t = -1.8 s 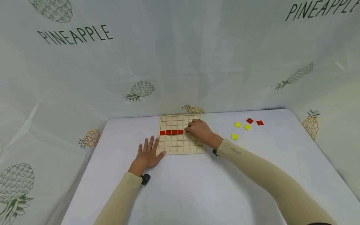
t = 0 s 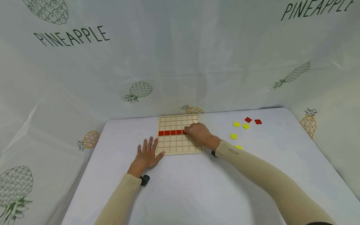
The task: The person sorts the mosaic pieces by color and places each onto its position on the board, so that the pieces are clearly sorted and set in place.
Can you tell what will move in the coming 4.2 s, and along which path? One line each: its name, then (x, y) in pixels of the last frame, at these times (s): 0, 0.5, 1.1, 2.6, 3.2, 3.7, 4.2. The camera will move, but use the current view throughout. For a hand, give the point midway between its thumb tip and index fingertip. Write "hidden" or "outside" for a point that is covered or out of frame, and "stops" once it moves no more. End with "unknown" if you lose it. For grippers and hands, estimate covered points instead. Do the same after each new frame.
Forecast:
red square tile: (258, 122) (258, 122) hidden (258, 121) (257, 124) (255, 124) (240, 123)
right hand: (188, 133) (211, 128) (245, 126) (263, 124) (262, 126) (258, 126) (244, 124)

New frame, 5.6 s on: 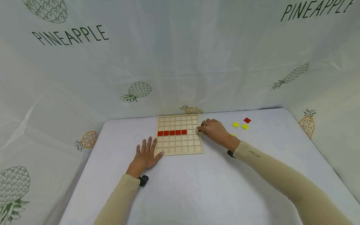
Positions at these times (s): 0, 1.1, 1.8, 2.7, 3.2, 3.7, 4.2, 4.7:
red square tile: (199, 131) (191, 132) stops
right hand: (201, 132) (192, 134) (189, 134) (194, 135) (212, 129) (242, 122) (251, 121) (249, 122)

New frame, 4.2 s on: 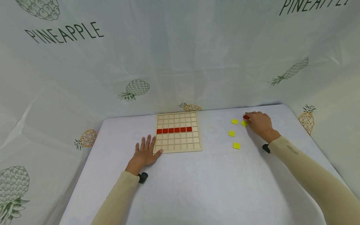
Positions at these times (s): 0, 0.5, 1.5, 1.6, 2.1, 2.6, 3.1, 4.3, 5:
red square tile: (246, 117) (245, 117) (228, 118) (223, 119) (203, 126) (195, 129) stops
right hand: (250, 118) (249, 119) (231, 120) (226, 121) (205, 127) (196, 130) (194, 130) (198, 132) (205, 131)

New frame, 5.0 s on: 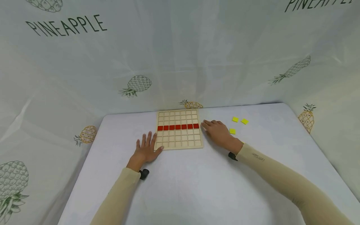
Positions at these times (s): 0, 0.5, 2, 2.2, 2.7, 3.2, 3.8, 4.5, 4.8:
yellow square tile: (232, 131) hidden (225, 132) (218, 131) (196, 132) (177, 133) (167, 132) (159, 134) (158, 134)
right hand: (206, 128) (230, 131) (228, 133) (220, 133) (197, 133) (178, 135) (167, 135) (159, 134) (159, 135)

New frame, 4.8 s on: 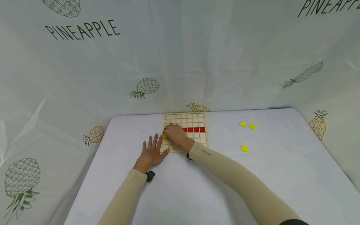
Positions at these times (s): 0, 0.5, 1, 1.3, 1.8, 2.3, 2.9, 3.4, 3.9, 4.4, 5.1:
yellow square tile: (244, 148) (244, 148) (244, 148) (244, 148) (243, 148) (243, 148) (244, 150) (239, 147) (220, 140) (201, 137) (182, 136)
right hand: (165, 137) (169, 139) (184, 138) (201, 139) (226, 142) (243, 149) (246, 153) (241, 151) (222, 145) (203, 141) (182, 138)

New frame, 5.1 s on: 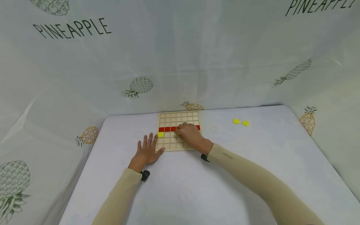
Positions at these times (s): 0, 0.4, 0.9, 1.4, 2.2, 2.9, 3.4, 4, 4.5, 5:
yellow square tile: (177, 134) (171, 134) (166, 134) stops
right hand: (176, 136) (169, 135) (165, 136) (165, 136) (183, 137) (220, 134) (243, 128) (251, 125) (251, 124) (248, 125)

